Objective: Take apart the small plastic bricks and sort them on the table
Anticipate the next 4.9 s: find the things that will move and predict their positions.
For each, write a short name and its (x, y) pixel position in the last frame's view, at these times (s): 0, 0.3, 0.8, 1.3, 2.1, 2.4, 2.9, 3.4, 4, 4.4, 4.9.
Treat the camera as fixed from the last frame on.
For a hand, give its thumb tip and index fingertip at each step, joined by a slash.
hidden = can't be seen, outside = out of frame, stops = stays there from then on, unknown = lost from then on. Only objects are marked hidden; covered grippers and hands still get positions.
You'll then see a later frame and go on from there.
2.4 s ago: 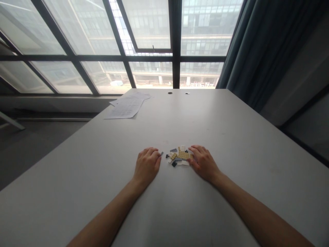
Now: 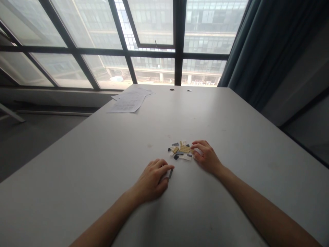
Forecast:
gray narrow brick: (180, 154) (180, 154) (179, 153) (177, 159) (173, 173) (174, 174) (173, 174) (181, 174) stops
left hand: (166, 178)/(175, 169) (168, 177)/(174, 170) (169, 176)/(173, 168) (170, 174)/(174, 171) (174, 179)/(171, 174) (173, 177)/(173, 176) (172, 174)/(172, 176) (169, 173)/(171, 168) (168, 173)/(169, 164) (168, 174)/(171, 166) (169, 175)/(172, 169)
right hand: (194, 151)/(190, 150) (185, 155)/(183, 152) (181, 151)/(179, 152) (175, 170)/(174, 172) (177, 169)/(176, 177) (178, 168)/(179, 180) (175, 182)/(175, 177) (181, 184)/(180, 171) (182, 181)/(181, 170) (188, 154)/(188, 148) (198, 146)/(195, 144)

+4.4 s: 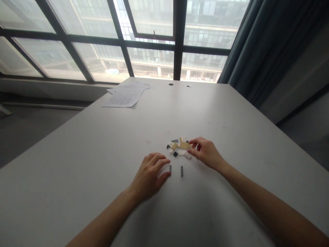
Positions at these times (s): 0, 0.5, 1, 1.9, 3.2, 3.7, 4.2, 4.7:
tan brick stack: (174, 146) (174, 146) (174, 146) (175, 151) (171, 166) (169, 165) stops
right hand: (188, 151)/(188, 145) (198, 143)/(194, 140) (188, 148)/(184, 143) (178, 153)/(177, 152) (172, 170)/(172, 167) (173, 170)/(174, 166) (174, 169)/(172, 170) (173, 170)/(169, 172)

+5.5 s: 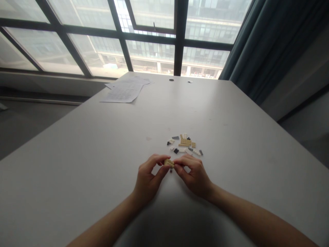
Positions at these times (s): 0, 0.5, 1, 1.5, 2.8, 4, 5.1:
left hand: (168, 165)/(169, 160) (168, 166)/(170, 159) (168, 165)/(170, 159) (168, 165)/(170, 159) (170, 167)/(168, 163) (172, 169)/(167, 170) (171, 168)/(170, 166)
right hand: (175, 166)/(172, 167) (175, 166)/(172, 167) (175, 166)/(172, 167) (175, 167)/(173, 168) (175, 168)/(173, 169) (171, 173)/(171, 172) (172, 171)/(170, 170)

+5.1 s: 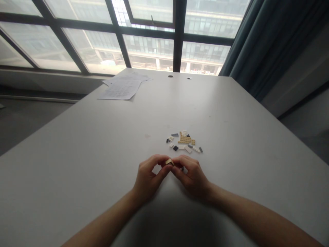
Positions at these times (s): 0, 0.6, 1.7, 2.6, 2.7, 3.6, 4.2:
tan brick stack: (169, 163) (170, 164) (169, 167) (163, 167) (168, 174) (172, 177) (173, 178)
left hand: (170, 165)/(169, 163) (171, 167)/(169, 160) (169, 167)/(168, 151) (161, 173)/(160, 162) (166, 181)/(167, 171) (172, 184)/(173, 170) (172, 185)/(172, 172)
right hand: (171, 168)/(169, 168) (171, 169)/(173, 167) (171, 170)/(169, 164) (195, 165)/(194, 158) (198, 167)/(197, 161) (199, 151)/(194, 146) (190, 145)/(190, 147)

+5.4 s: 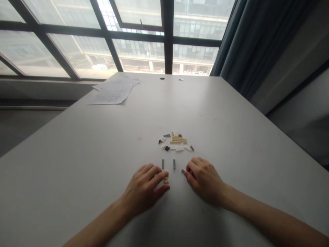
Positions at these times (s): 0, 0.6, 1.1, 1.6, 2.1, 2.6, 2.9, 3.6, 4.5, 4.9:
small gray brick: (192, 148) (192, 148) (192, 148) (192, 148) (192, 148) (192, 148) (192, 148) (192, 148) (183, 162) (180, 165)
left hand: (167, 185)/(168, 176) (180, 172)/(183, 167) (178, 169)/(178, 169) (178, 171)/(179, 169) (178, 170)/(178, 171) (179, 174)/(181, 175) (181, 177)/(178, 178) (185, 180)/(178, 179) (181, 168)/(181, 161) (176, 167)/(178, 166)
right hand: (186, 171)/(189, 174) (184, 165)/(186, 171) (184, 170)/(182, 170) (183, 167)/(183, 173) (183, 168)/(183, 175) (184, 175)/(185, 178) (184, 176)/(186, 178) (194, 150)/(189, 147) (185, 162)/(184, 159) (181, 159)/(183, 167)

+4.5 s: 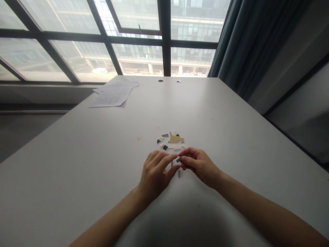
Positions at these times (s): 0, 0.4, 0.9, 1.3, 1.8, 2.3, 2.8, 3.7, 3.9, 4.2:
small gray brick: (179, 159) (176, 162) (176, 160) (175, 161) (175, 163) (185, 168) (184, 170) stops
left hand: (178, 165)/(177, 158) (173, 164)/(175, 163) (172, 164)/(173, 164) (174, 164)/(172, 165) (175, 167)/(173, 165) (178, 177)/(178, 175) (178, 179)/(180, 176) (178, 179)/(180, 176) (178, 179)/(180, 176) (170, 165)/(172, 162)
right hand: (181, 159)/(181, 156) (177, 156)/(180, 164) (180, 155)/(178, 159) (178, 161)/(178, 162) (179, 162)/(179, 162) (189, 166)/(188, 169) (186, 173)/(182, 168) (181, 174)/(180, 170) (181, 174)/(180, 170) (182, 173)/(181, 166)

